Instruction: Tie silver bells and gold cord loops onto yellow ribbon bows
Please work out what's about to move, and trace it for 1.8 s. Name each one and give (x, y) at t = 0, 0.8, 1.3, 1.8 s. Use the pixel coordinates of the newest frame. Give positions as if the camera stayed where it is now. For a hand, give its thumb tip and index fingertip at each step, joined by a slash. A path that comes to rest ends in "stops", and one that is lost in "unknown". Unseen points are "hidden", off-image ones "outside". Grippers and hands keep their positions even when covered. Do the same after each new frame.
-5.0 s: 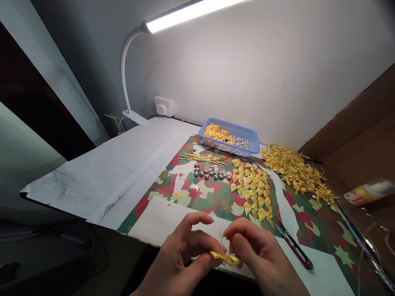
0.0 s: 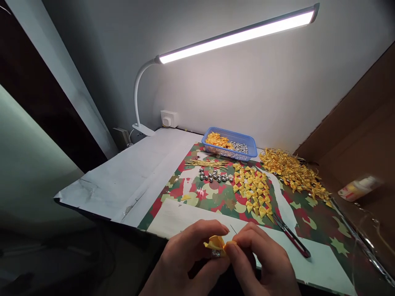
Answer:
left hand: (231, 257)/(227, 237) (229, 254)/(220, 225) (219, 250)/(225, 246) (225, 260)/(221, 250)

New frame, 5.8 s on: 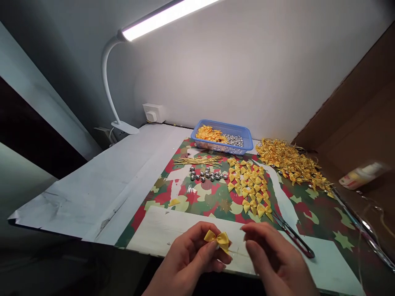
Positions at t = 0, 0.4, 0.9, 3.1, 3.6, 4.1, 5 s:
yellow ribbon bow: (218, 240) (224, 239) (229, 249) (224, 227) stops
small silver bell: hidden hidden (229, 257) (223, 234) stops
threaded sewing needle: hidden hidden hidden hidden (237, 201) (225, 199) hidden
short gold cord: hidden hidden hidden hidden (213, 143) (221, 206) (220, 240)
left hand: (223, 236)/(225, 242) (228, 236)/(232, 243) (222, 224)/(227, 249) (215, 164)/(215, 159) (212, 141)/(210, 144) (220, 205)/(215, 210) (222, 237)/(225, 247)
right hand: (243, 241)/(237, 239) (232, 238)/(231, 253) (237, 242)/(244, 262) unknown

